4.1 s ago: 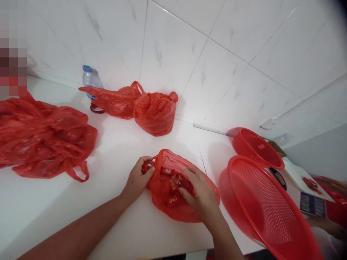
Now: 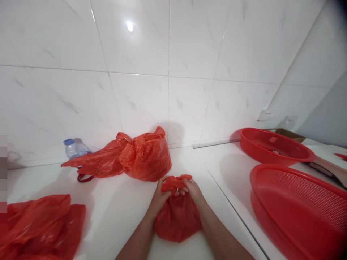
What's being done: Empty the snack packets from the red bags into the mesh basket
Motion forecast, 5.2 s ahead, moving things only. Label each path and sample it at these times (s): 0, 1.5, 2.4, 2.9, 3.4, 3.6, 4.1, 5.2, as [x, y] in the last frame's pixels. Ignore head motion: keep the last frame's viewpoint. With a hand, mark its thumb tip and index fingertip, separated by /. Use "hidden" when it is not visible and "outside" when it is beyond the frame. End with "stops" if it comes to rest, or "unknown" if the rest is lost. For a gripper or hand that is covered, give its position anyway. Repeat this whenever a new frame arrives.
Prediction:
red plastic bag: [177, 213] [179, 211] [176, 198] [183, 201] [89, 222] outside outside hidden
left hand: [177, 189]/[172, 176] [172, 184]/[168, 185] [153, 182]/[154, 176] [181, 202]/[182, 192] [82, 228]/[87, 209] outside outside [133, 136]/[135, 140]
right hand: [182, 176]/[182, 185] [183, 184]/[180, 178] [203, 175]/[200, 172] [184, 187]/[183, 185] [187, 180]/[186, 178] [188, 179]/[186, 177] [187, 180]/[186, 179] [184, 180]/[182, 180]

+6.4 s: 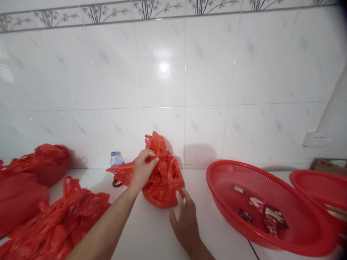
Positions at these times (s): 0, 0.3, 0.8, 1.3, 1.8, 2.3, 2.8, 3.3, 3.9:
red plastic bag: hidden [163, 183] [132, 156] [169, 191] [164, 221] [171, 253] outside outside [181, 256]
crumpled red plastic bag: hidden hidden hidden hidden [185, 219] [185, 219] [185, 219] [200, 221] [133, 166]
red bag stuffed with bags: [163, 181] [165, 177] [163, 179] [162, 171] stops
left hand: [157, 158]/[153, 157] [167, 182]/[161, 187] [115, 170]/[111, 174] [165, 176]/[166, 174] [154, 191]/[154, 193] [150, 214]/[149, 217] [165, 204]/[166, 196] [201, 229]/[202, 229] [143, 170]/[139, 157]
right hand: [175, 209]/[177, 192] [173, 215]/[167, 195] [176, 214]/[174, 189] [179, 214]/[176, 194] [196, 205]/[193, 200] [194, 246]/[193, 238] [202, 242]/[204, 250] [200, 246]/[204, 252] [203, 232]/[205, 239]

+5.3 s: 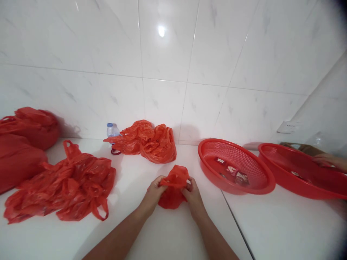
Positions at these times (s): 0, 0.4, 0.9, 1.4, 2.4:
red plastic bag: [174, 188] [166, 183] [175, 187] [172, 191] [171, 189]
left hand: [169, 182]/[168, 179] [142, 168]/[141, 169] [156, 179]/[159, 177] [157, 207]/[162, 199] [154, 179]/[154, 172]
right hand: [181, 187]/[184, 177] [196, 180]/[197, 175] [179, 190]/[177, 189] [177, 200]/[178, 193] [199, 179]/[196, 177]

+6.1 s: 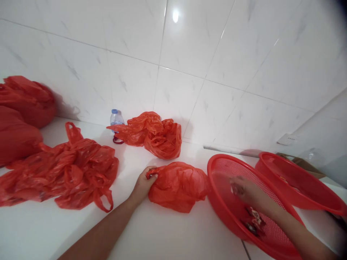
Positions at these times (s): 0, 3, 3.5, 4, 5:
small dark snack packet: [252, 228] [252, 228] [252, 228] [244, 196] [168, 188]

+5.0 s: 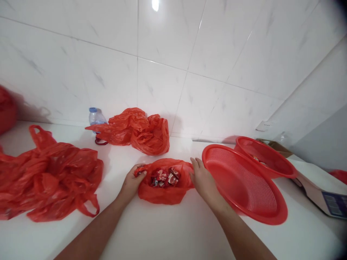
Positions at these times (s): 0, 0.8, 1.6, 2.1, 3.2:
red plastic bag: [165, 181] [176, 175] [168, 193] [168, 194] [166, 191]
left hand: [148, 170]/[146, 165] [140, 133]/[135, 136] [172, 158]/[170, 149] [163, 165]/[166, 167] [145, 197]/[143, 203]
right hand: [193, 171]/[191, 160] [226, 150]/[225, 150] [169, 159]/[168, 163] [177, 164]/[168, 164] [182, 164]/[181, 161]

